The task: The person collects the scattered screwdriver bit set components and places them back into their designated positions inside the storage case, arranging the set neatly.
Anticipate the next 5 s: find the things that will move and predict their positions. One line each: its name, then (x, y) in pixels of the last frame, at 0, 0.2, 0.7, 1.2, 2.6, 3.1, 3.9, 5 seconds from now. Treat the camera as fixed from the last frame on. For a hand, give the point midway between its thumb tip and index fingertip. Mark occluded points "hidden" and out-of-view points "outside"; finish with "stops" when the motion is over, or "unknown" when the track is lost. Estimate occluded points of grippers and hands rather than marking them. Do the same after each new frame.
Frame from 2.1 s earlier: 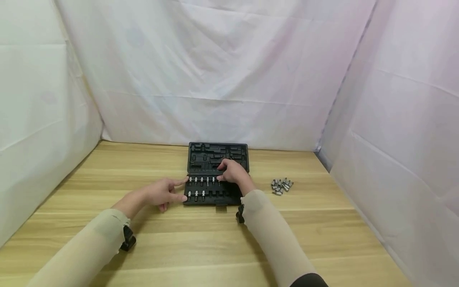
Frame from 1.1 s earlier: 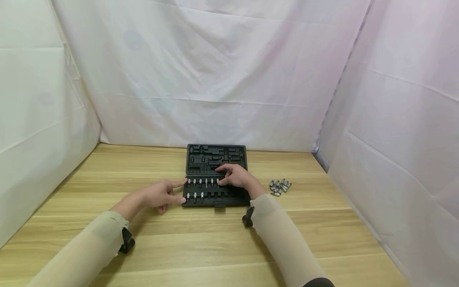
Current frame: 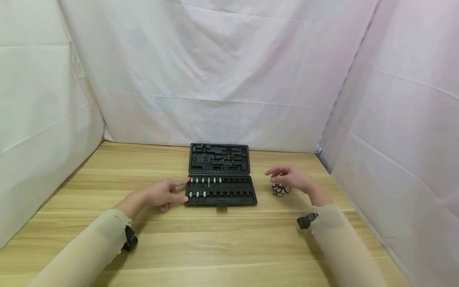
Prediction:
silver screwdriver bit socket: hidden hidden (291, 185) (294, 188) (255, 175) (243, 174) (231, 178) (226, 181)
right hand: (270, 177) (285, 181) (295, 189) (296, 191) (255, 175) (243, 175) (230, 178) (226, 180)

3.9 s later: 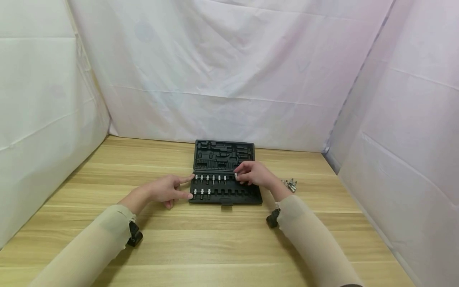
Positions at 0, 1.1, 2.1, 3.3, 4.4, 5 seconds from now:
right hand: (235, 176) (230, 178) (231, 179) (231, 181) (270, 170) (298, 185)

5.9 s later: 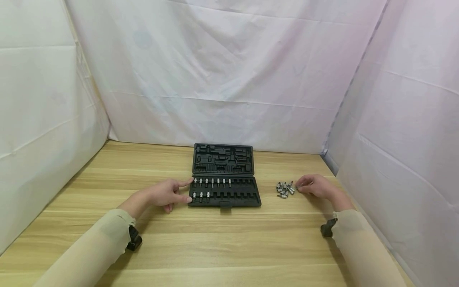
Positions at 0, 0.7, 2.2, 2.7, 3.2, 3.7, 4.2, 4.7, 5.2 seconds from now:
silver screwdriver bit socket: (297, 187) (280, 175) (242, 178) (236, 179) (235, 181) stops
right hand: (299, 189) (281, 175) (242, 178) (236, 180) stops

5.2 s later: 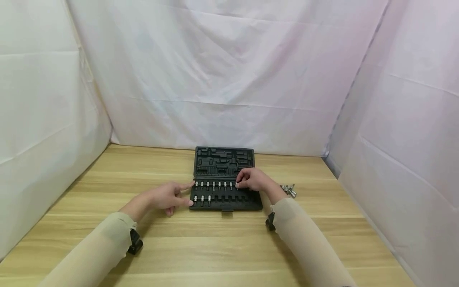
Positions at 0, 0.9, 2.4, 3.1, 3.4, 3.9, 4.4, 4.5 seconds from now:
right hand: (238, 185) (237, 185) (237, 185) (238, 185) (243, 180) (280, 175) (296, 185) (296, 186)

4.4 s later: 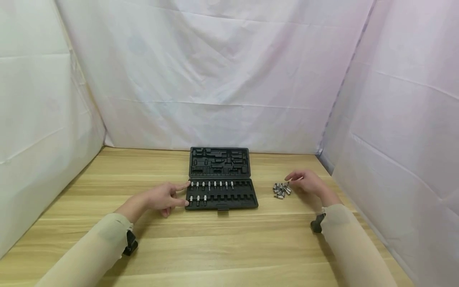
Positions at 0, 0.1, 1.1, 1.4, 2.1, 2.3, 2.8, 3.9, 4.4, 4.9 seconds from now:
silver screwdriver bit socket: (288, 184) (288, 184) (293, 184) (289, 175) (268, 172) (263, 173) (256, 173) (249, 173) (246, 176) (238, 181)
right hand: (290, 183) (290, 184) (296, 184) (292, 176) (269, 173) (264, 172) (257, 173) (250, 174) (246, 177) (239, 181)

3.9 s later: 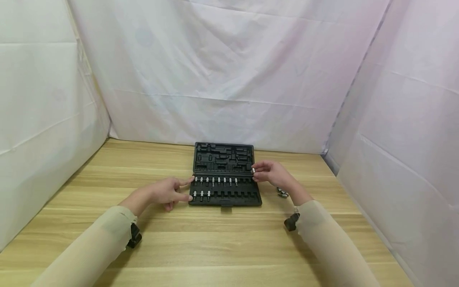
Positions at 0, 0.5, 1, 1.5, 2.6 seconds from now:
silver screwdriver bit socket: (253, 171) (250, 174) (242, 178) (241, 180) (242, 182)
right hand: (254, 172) (250, 175) (243, 178) stops

